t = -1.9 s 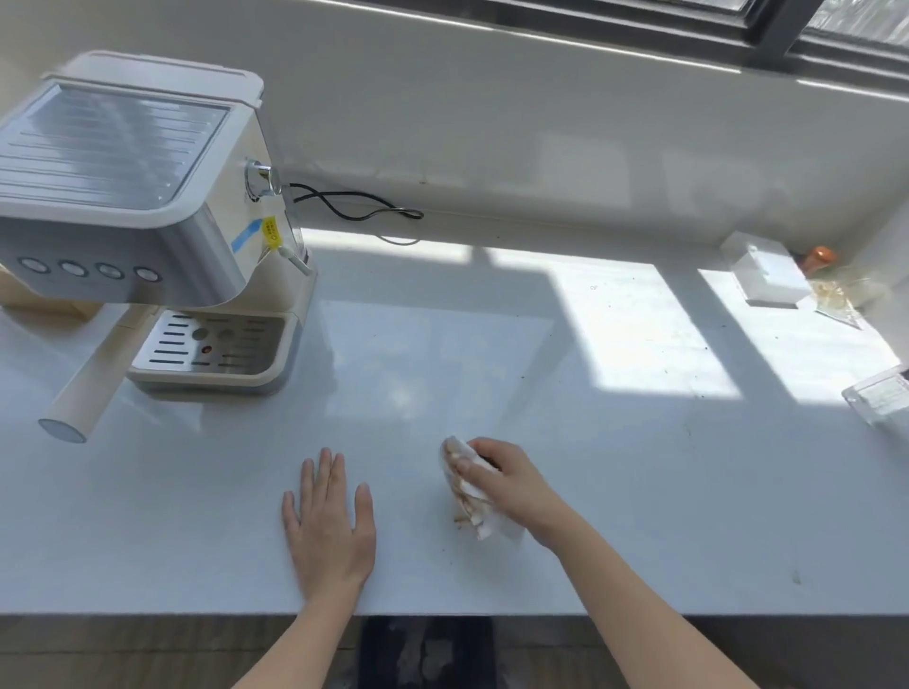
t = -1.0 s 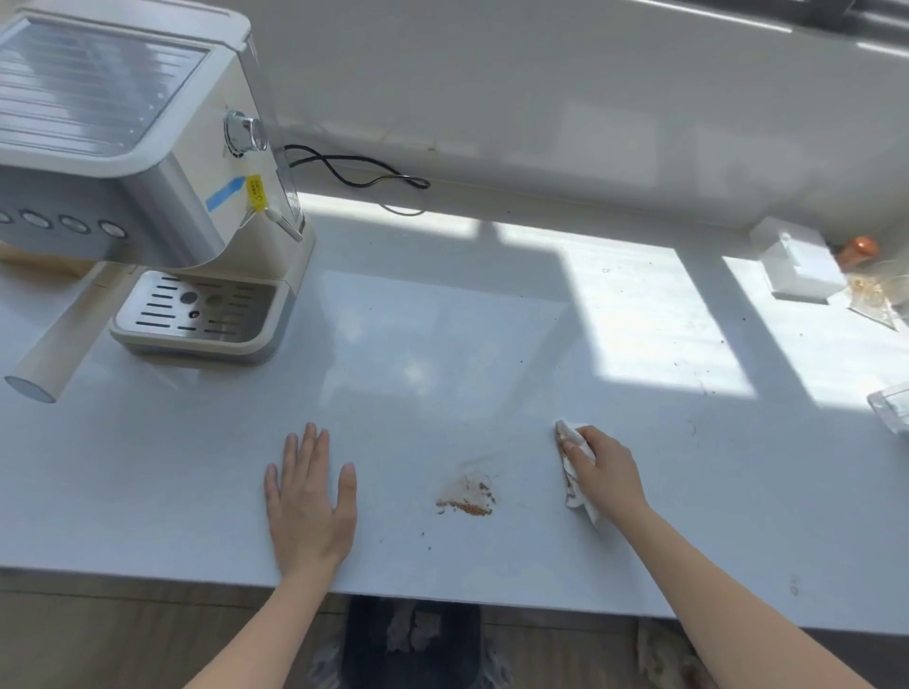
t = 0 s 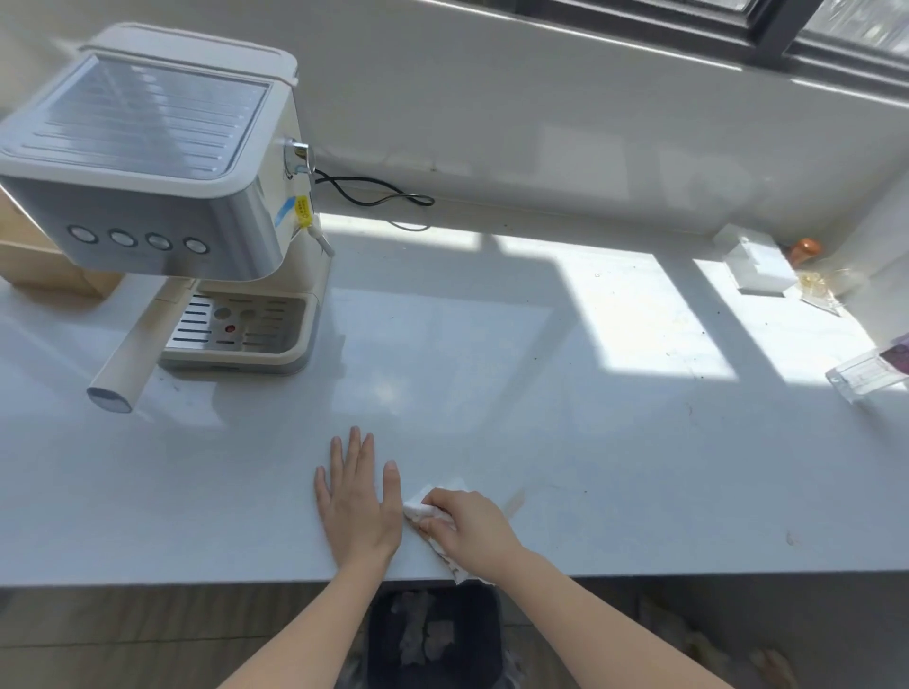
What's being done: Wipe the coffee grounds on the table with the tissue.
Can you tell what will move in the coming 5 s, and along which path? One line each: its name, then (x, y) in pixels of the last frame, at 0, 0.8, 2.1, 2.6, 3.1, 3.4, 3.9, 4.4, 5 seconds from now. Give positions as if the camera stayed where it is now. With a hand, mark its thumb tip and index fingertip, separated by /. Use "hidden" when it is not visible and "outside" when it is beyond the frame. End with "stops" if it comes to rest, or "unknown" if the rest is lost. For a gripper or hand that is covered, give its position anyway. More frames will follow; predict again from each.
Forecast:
white paper tissue: (433, 521) (598, 478) (529, 521) (598, 491) (627, 490) (657, 481) (684, 508) (772, 397) (690, 423)
brown coffee grounds: (474, 511) (465, 546) stops
left hand: (387, 463)/(365, 431) (395, 461)/(365, 432) (378, 462)/(385, 446) (552, 464)/(586, 476) (591, 469)/(607, 474) (626, 442)/(639, 451) (682, 490)/(683, 501) (637, 441)/(627, 408) (598, 427)/(601, 391)
right hand: (424, 515)/(433, 525) (588, 451)/(588, 458) (507, 475)/(507, 493) (612, 470)/(577, 458) (647, 478)/(628, 463) (675, 473)/(651, 460) (696, 495)/(683, 462) (795, 424)/(779, 392) (714, 449)/(713, 448)

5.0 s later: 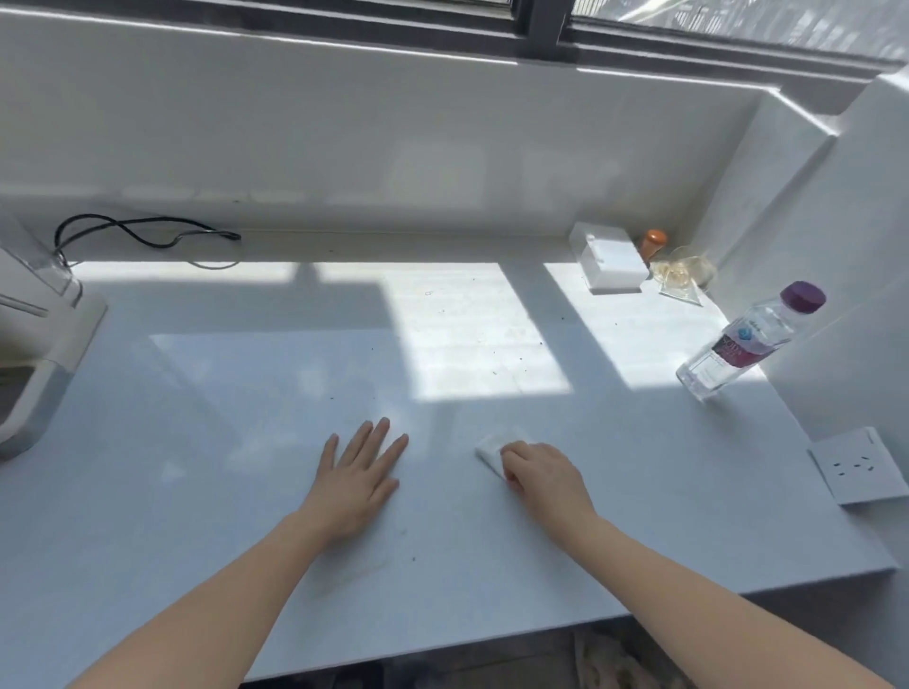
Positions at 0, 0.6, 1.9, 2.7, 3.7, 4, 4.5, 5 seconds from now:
white paper tissue: (497, 453) (463, 417) (365, 490) (216, 416) (152, 634) (143, 641) (178, 626) (186, 639)
left hand: (392, 471)/(401, 428) (350, 460)/(371, 425) (82, 569)/(127, 517) (20, 577)/(32, 519) (67, 594)/(84, 537) (84, 593)/(101, 540) (85, 597)/(103, 543) (86, 597)/(106, 546)
right hand: (525, 479)/(517, 480) (475, 430)/(458, 422) (374, 514)/(364, 499) (222, 434)/(210, 428) (198, 617)/(149, 653) (136, 644)/(139, 656) (179, 643)/(173, 629) outside/(169, 640)

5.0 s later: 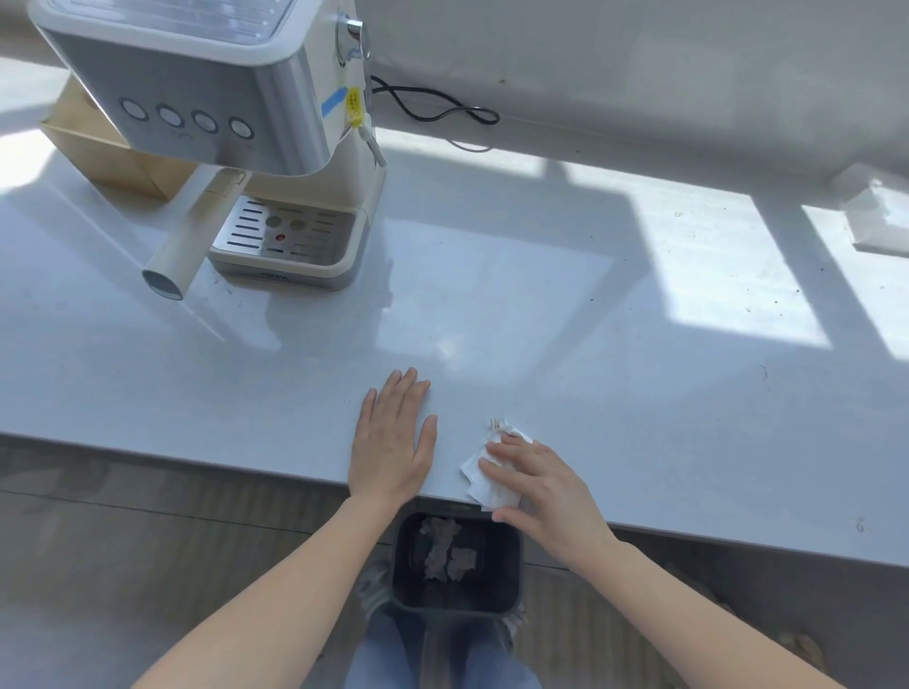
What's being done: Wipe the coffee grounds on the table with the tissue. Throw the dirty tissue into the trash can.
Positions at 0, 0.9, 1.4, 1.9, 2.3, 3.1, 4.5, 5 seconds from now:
white paper tissue: (493, 469) (482, 502) (555, 411) (457, 465) (500, 549) (434, 426) (479, 543) (463, 631)
left hand: (428, 414)/(423, 380) (429, 423)/(425, 389) (430, 424)/(424, 391) (429, 422)/(423, 390) (429, 422)/(424, 390) (414, 399)/(413, 374) (485, 541)/(489, 562) (465, 638)/(462, 658)
right hand: (491, 514)/(480, 465) (511, 514)/(485, 517) (541, 408)/(541, 409) (464, 461)/(449, 451) (522, 538)/(487, 551) (433, 421)/(428, 411) (483, 565)/(480, 538) (480, 634)/(475, 626)

